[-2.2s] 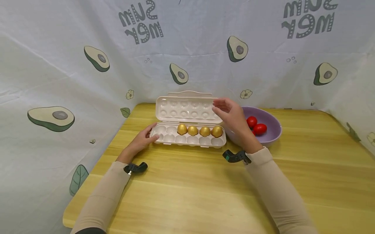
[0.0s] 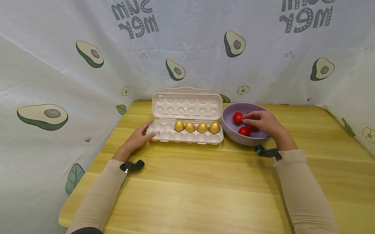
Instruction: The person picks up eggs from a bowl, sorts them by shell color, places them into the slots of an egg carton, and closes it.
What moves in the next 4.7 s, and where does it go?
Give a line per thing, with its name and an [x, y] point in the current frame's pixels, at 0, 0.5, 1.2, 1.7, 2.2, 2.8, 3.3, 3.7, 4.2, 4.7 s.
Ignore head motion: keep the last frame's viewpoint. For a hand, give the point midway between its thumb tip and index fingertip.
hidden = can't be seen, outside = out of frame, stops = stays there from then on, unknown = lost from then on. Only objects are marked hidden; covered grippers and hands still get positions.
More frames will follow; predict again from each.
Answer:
right hand: [251, 120] [250, 124] [248, 131] [247, 134] [247, 134] [247, 134] [247, 133] [246, 132] [246, 130] [246, 126]

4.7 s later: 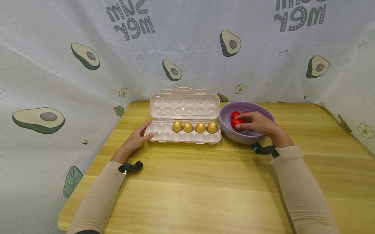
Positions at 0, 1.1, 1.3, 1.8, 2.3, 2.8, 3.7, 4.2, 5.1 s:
red egg: [237, 124] [235, 119] [233, 118] [231, 117] [227, 118] [223, 119] [217, 124] [216, 127] [215, 131]
right hand: [244, 125] [240, 119] [240, 118] [237, 116] [233, 118] [229, 120] [222, 124] [222, 127] [221, 132]

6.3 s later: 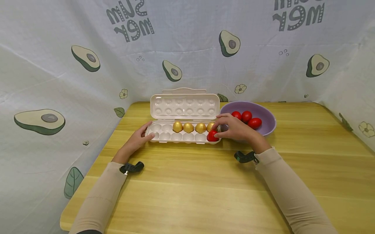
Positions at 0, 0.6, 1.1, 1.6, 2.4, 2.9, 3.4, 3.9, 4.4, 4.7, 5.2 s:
red egg: [254, 123] [254, 123] [254, 123] [254, 123] [254, 123] [253, 124] [248, 126] stops
right hand: [221, 134] [221, 133] [229, 121] [248, 112] [256, 118] [257, 121] [254, 126] stops

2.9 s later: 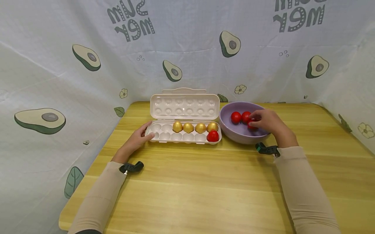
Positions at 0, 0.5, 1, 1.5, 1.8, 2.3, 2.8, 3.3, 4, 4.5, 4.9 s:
red egg: [253, 125] [248, 127] [246, 128] [246, 127] [246, 127] [246, 126] [246, 123] [244, 121] [240, 117] [236, 116] [234, 116]
right hand: [257, 122] [254, 126] [252, 128] [253, 128] [253, 128] [253, 127] [253, 125] [252, 122] [246, 118] [242, 117] [239, 116]

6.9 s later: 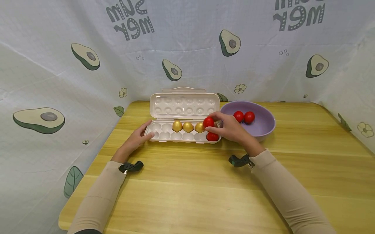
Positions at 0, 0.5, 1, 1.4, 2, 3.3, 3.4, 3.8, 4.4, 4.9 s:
red egg: [209, 124] [208, 125] [205, 128] [204, 131] [202, 133] [201, 136] stops
right hand: [214, 125] [214, 127] [211, 130] [209, 132] [209, 135] [209, 135] [209, 135] [209, 135] [215, 127] [225, 119]

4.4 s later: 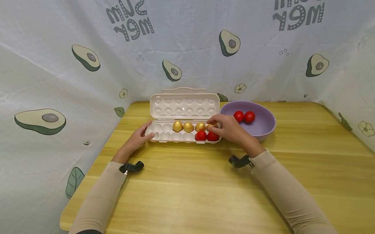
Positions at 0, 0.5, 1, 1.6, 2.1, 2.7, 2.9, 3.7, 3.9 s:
red egg: [238, 116] [238, 116] [238, 116] [238, 116] [238, 116] [239, 117] [238, 116] [232, 121] [230, 121]
right hand: [215, 127] [225, 119] [233, 115] [240, 114] [242, 114] [242, 115] [242, 115] [239, 121] [239, 123]

